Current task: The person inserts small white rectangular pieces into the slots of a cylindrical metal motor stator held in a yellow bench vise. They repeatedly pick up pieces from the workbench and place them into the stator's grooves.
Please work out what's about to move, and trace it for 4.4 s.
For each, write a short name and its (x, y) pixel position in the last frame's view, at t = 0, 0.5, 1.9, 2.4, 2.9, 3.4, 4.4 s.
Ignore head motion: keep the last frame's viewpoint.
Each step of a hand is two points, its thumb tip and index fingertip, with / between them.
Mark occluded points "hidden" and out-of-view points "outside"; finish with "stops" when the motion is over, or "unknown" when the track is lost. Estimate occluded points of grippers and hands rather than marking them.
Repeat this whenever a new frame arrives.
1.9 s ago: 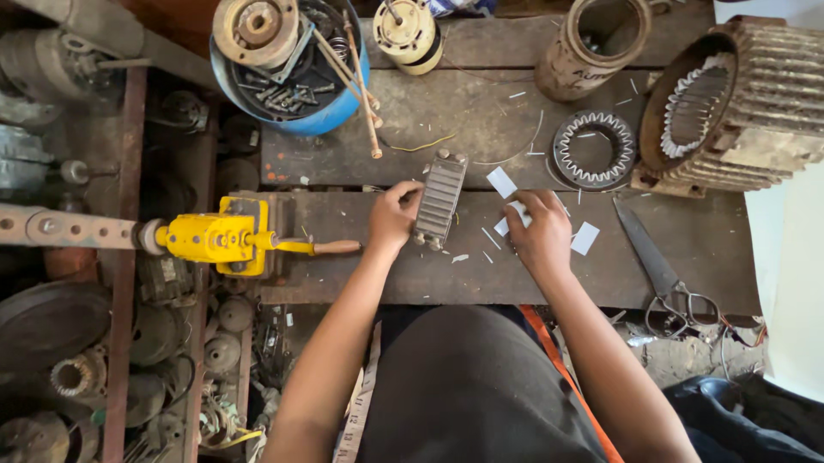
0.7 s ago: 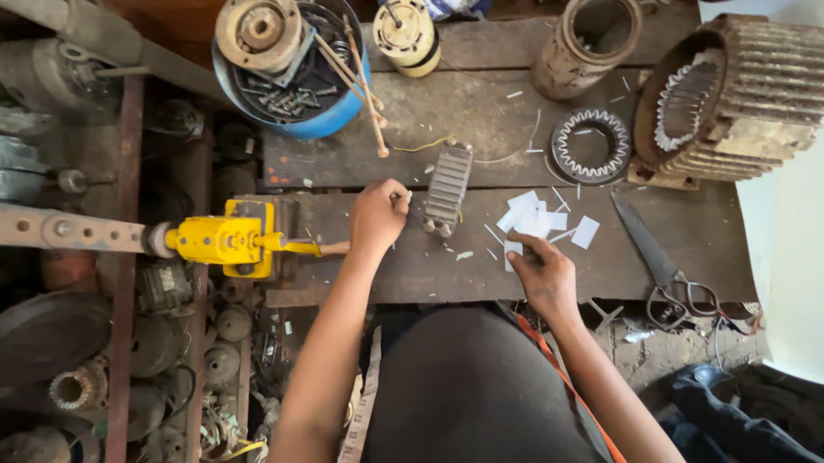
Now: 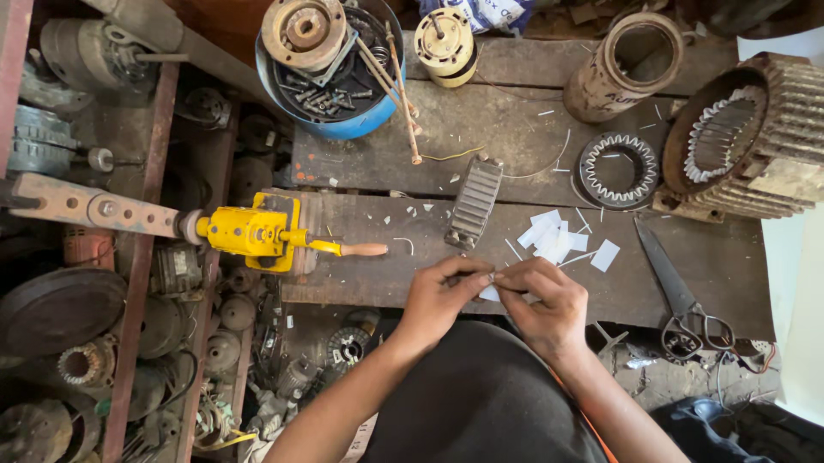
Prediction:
white insulation paper piece: (489, 291) (496, 297) (546, 273) (523, 288) (518, 286) (517, 284) (550, 266)
left hand: (484, 279)/(489, 270) (491, 277)/(494, 272) (505, 267)/(507, 256) (518, 271)/(520, 265) (515, 264)/(512, 266) (513, 267)/(513, 261) (547, 279)/(542, 262)
right hand: (501, 284)/(503, 278) (510, 283)/(513, 275) (562, 273)/(564, 260) (534, 279)/(539, 275) (528, 272)/(532, 268) (529, 267)/(537, 265) (551, 273)/(561, 256)

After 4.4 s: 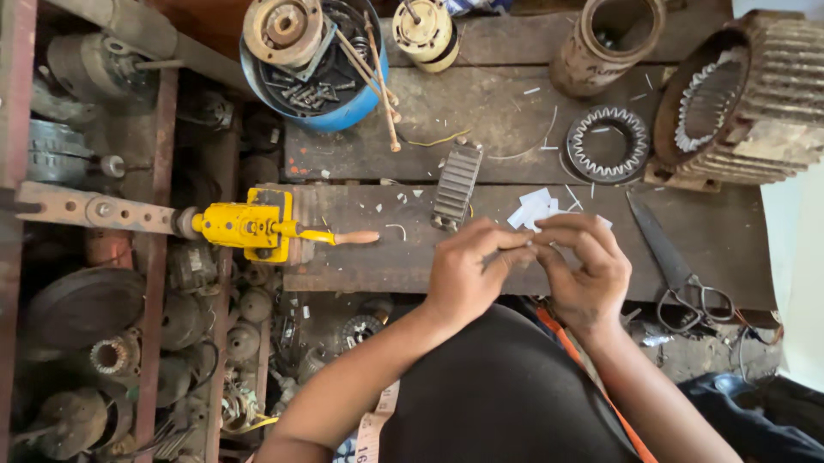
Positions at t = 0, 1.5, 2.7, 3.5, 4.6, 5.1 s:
white insulation paper piece: (532, 240) (515, 238) (514, 249) (473, 194) hidden hidden
left hand: (530, 255)/(524, 238) (511, 250)/(509, 234) (504, 256)/(498, 248) (460, 173)/(456, 155) (456, 180)/(439, 153) (448, 182)/(446, 171)
right hand: (533, 248)/(541, 230) (523, 245)/(528, 226) (524, 255)/(521, 240) (476, 196)/(482, 184) (482, 199)/(485, 187) (501, 209)/(501, 199)

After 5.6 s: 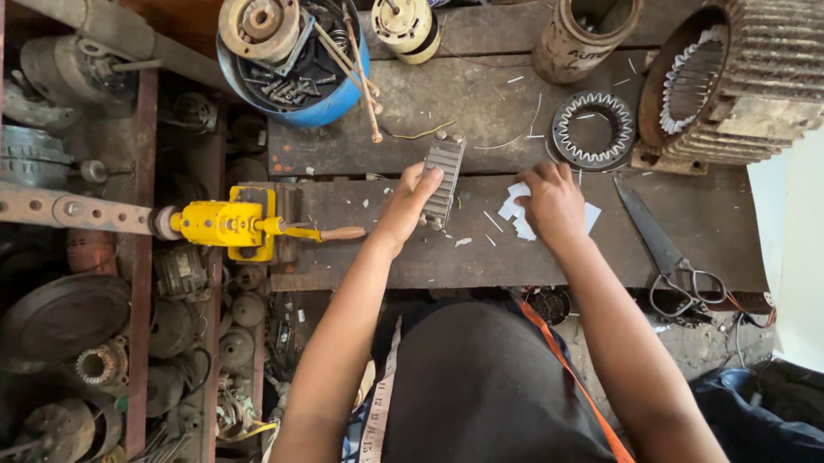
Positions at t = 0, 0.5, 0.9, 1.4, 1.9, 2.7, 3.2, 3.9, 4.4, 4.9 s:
white insulation paper piece: hidden (525, 225) (494, 256) (485, 244) (485, 238) (498, 214) (486, 238) (481, 237) (475, 244) (466, 284)
left hand: (435, 174)/(433, 167) (443, 229)/(429, 208) (486, 241)/(490, 236) (480, 226)/(481, 224) (478, 222)/(480, 215) (483, 215)/(484, 205) (482, 222)/(486, 217) (476, 223)/(476, 215) (468, 229)/(468, 233) (468, 259)/(475, 250)
right hand: (517, 203)/(519, 179) (530, 231)/(533, 204) (499, 248)/(500, 243) (494, 235)/(499, 225) (495, 223)/(499, 219) (506, 231)/(518, 220) (498, 226)/(502, 217) (490, 227)/(492, 222) (480, 235)/(489, 227) (483, 275)/(487, 265)

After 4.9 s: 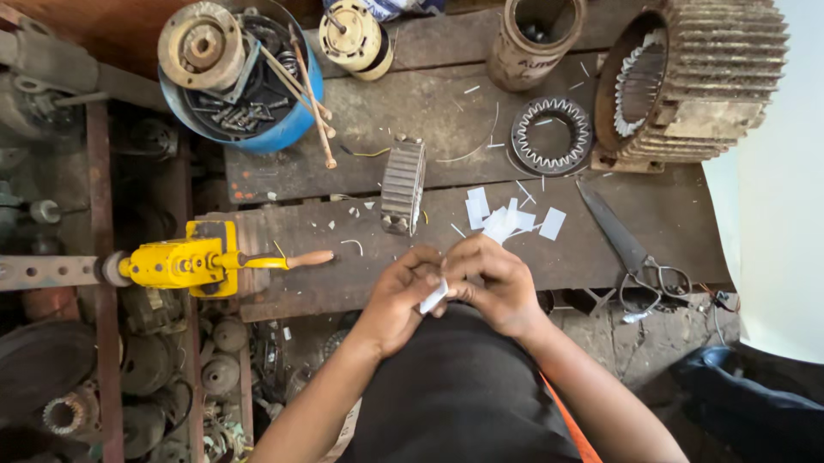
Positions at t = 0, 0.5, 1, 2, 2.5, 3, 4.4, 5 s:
white insulation paper piece: (433, 297) (451, 249) (454, 220) (463, 219) (446, 213) (418, 211) (433, 178) hidden
left hand: (434, 272)/(441, 261) (445, 264)/(442, 248) (452, 231)/(450, 229) (462, 234)/(459, 213) (450, 224)/(442, 220) (414, 214)/(409, 211) (395, 163)/(375, 149) (398, 162)/(400, 153)
right hand: (448, 288)/(450, 278) (454, 257)/(458, 226) (460, 225)/(462, 222) (478, 219)/(482, 174) (455, 225)/(448, 214) (515, 181)/(510, 175) (439, 187)/(444, 171) (426, 183)/(428, 172)

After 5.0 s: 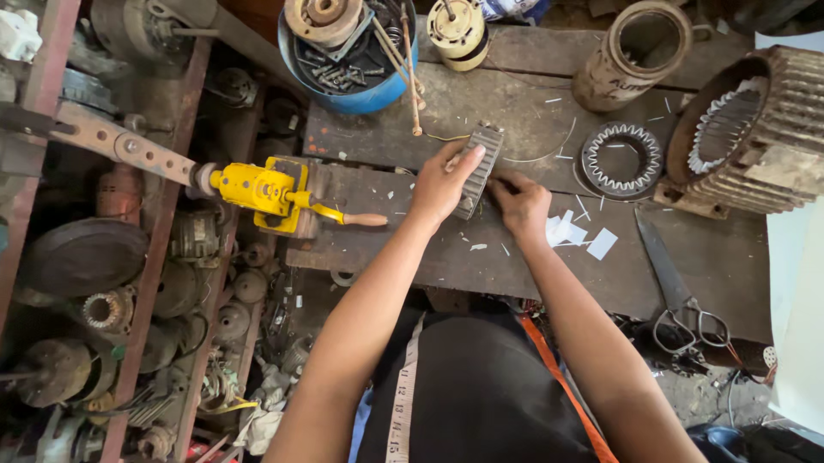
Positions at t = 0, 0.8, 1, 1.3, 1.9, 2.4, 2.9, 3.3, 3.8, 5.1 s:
small ribbed metal stator: (475, 170) (475, 171) (473, 171) (469, 170) (482, 174) (497, 173) stops
white insulation paper piece: hidden hidden hidden hidden (538, 209) (531, 205) (538, 235) (574, 242) (701, 254) (701, 254)
left hand: (479, 151)/(479, 145) (480, 155)/(478, 148) (480, 153)/(477, 145) (473, 150)/(476, 154) (480, 158)/(482, 175) (434, 221)/(427, 211) (526, 252)/(514, 227) (546, 252)/(544, 235) (538, 253)/(542, 218) (542, 237)/(545, 225)
right hand: (492, 181)/(496, 171) (488, 188)/(489, 176) (492, 190)/(497, 172) (500, 199)/(499, 180) (530, 210)/(543, 200) (529, 221)/(543, 211) (542, 248)/(548, 244) (563, 263)/(568, 240) (614, 274)/(634, 258) (565, 239)/(566, 234)

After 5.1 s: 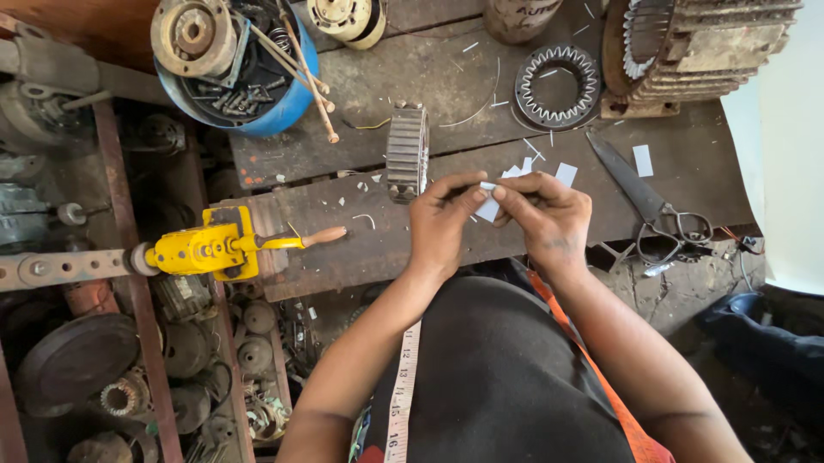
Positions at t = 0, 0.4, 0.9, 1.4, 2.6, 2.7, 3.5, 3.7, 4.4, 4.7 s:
white insulation paper piece: (488, 206) (480, 208) (472, 200) (484, 210) (489, 204) (488, 211) (493, 193) (474, 182) (451, 173) (475, 183)
left hand: (481, 194)/(481, 180) (474, 194)/(473, 193) (453, 188)/(457, 180) (476, 191)/(478, 183) (477, 205)/(478, 205) (482, 212)/(481, 214) (492, 202)/(484, 196) (470, 186)/(461, 184) (436, 182)/(438, 174) (469, 208)/(448, 174)
right hand: (498, 191)/(499, 186) (484, 193)/(489, 186) (475, 225)/(484, 208) (491, 195)/(493, 188) (484, 205)/(492, 194) (494, 223)/(497, 213) (492, 200)/(493, 173) (473, 185)/(471, 172) (459, 175)/(469, 165) (484, 189)/(472, 154)

